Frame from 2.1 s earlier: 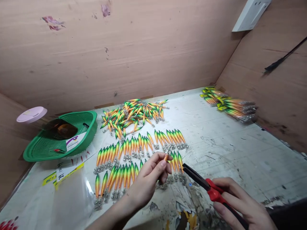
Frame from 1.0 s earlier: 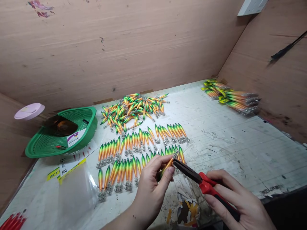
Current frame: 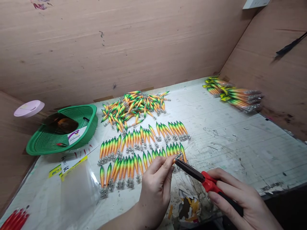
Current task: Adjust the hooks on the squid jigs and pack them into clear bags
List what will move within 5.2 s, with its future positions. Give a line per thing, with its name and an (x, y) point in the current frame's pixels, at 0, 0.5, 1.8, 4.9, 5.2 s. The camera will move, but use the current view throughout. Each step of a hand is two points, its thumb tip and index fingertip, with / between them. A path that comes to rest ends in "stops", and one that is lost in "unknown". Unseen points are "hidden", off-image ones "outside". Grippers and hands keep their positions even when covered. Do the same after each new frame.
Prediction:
red-handled pliers: (207, 182) (210, 183) (209, 180) (204, 177) (199, 183)
green and orange squid jig: (172, 162) (175, 165) (176, 161) (186, 151) (186, 151)
green and orange squid jig: (140, 121) (140, 121) (140, 121) (166, 160) (167, 172)
left hand: (170, 168)/(181, 156) (177, 167)/(185, 165) (175, 166)/(184, 159) (167, 167)/(158, 157) (169, 180)/(170, 166)
right hand: (211, 193)/(209, 200) (215, 191)/(212, 203) (213, 189)/(211, 196) (205, 188)/(202, 190) (202, 195)/(200, 196)

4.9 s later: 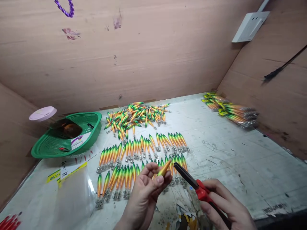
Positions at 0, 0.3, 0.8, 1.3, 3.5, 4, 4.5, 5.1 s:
red-handled pliers: (201, 190) (195, 196) (196, 197) (196, 196) hidden hidden hidden (203, 196)
green and orange squid jig: (164, 169) (164, 182) (160, 179) (161, 178) (187, 162) stops
green and orange squid jig: (134, 130) (134, 130) (134, 130) (134, 130) hidden (141, 128) (166, 164) (166, 172)
left hand: (164, 176)/(156, 167) (166, 190)/(168, 176) (160, 183)/(163, 172) (159, 186)/(164, 171) (135, 128)/(131, 127) (145, 132)/(141, 133) (167, 170)/(160, 171) (164, 177)/(169, 169)
right hand: (201, 201)/(199, 204) (198, 209)/(196, 210) (199, 209)/(199, 214) (200, 210)/(198, 213) unknown

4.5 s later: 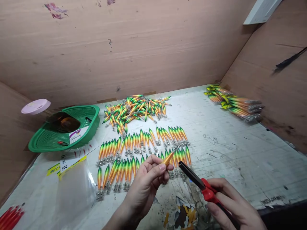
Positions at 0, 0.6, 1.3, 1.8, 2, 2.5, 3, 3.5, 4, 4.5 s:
red-handled pliers: hidden (204, 191) (208, 193) (210, 199) (212, 199) (209, 197) (204, 195) (203, 196) (204, 196) (201, 194)
green and orange squid jig: (167, 160) (167, 168) (171, 171) (171, 177) (171, 179) (169, 176) (168, 176) (166, 178) (167, 176) (164, 177)
left hand: (167, 165)/(161, 166) (164, 172)/(170, 164) (164, 181)/(174, 165) (168, 181)/(175, 174) (167, 179)/(174, 176) (169, 181)/(172, 172) (167, 183)/(172, 171) (164, 184)/(168, 173) (164, 187)/(173, 172) (161, 183)/(169, 173)

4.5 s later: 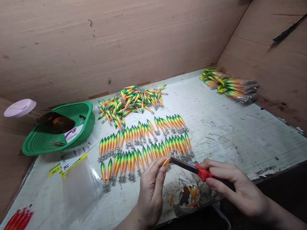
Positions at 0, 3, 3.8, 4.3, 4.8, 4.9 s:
red-handled pliers: (202, 173) (226, 117) stops
green and orange squid jig: (166, 163) (190, 136) (191, 140) (194, 141) (173, 160) (166, 166)
right hand: (207, 178)/(210, 192) (188, 136)/(190, 133) (198, 150)/(200, 149) (203, 149)/(202, 148) unknown

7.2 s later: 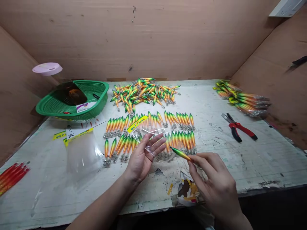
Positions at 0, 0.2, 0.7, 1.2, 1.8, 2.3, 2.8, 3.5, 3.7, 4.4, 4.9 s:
green and orange squid jig: hidden hidden hidden (194, 140) (194, 140) (199, 139) (182, 159) (160, 145) (163, 145) (162, 144) (160, 150)
green and orange squid jig: (181, 153) (171, 146) (157, 147) (150, 143) (151, 146) (151, 146) (154, 146) (157, 148) (156, 148) (160, 148) (158, 152)
clear bag with yellow header: (149, 139) (152, 139) (155, 145) (154, 143) (156, 144) (155, 144) (154, 146) (156, 147) (156, 146) (158, 146) (160, 150)
left hand: (149, 135)/(155, 132) (155, 139)/(161, 136) (152, 138)/(161, 134) (145, 134)/(154, 129) (147, 136)/(155, 132) (147, 135)/(155, 132) (149, 136)/(155, 131) (151, 138)/(161, 133) (150, 139)/(159, 133) (154, 140)/(164, 135) (152, 138)/(160, 132)
right hand: (194, 164)/(189, 161) (183, 152)/(178, 149) (166, 154)/(164, 147) (198, 154)/(198, 150) (201, 150)/(201, 151) (208, 150)/(209, 150) (207, 186)/(203, 174) (178, 158)/(172, 147) (186, 159)/(180, 150) (185, 156)/(181, 149) (191, 163)/(183, 153)

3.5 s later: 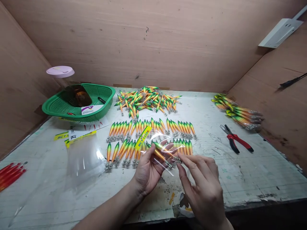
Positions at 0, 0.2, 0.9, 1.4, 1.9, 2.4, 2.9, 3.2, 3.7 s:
green and orange squid jig: (166, 151) (168, 152) (168, 151) (163, 156) (156, 152) (157, 152) (161, 155) (159, 155) (156, 154)
green and orange squid jig: (190, 148) (190, 148) (190, 148) (190, 148) (190, 148) (207, 156) (171, 152) (165, 153) (161, 151)
left hand: (155, 144)/(164, 140) (155, 144)/(162, 140) (159, 147)/(168, 141) (157, 144)/(164, 139) (152, 143)/(158, 138) (153, 142)/(158, 138) (159, 146)/(163, 139) (158, 145)/(161, 139) (155, 146)/(158, 140)
right hand: (182, 165)/(178, 154) (190, 166)/(185, 157) (190, 163)/(186, 156) (195, 171)/(189, 160) (195, 163)/(193, 158) (221, 175)/(214, 168) (186, 167)/(184, 166) (192, 171)/(186, 167) (190, 162)/(188, 161)

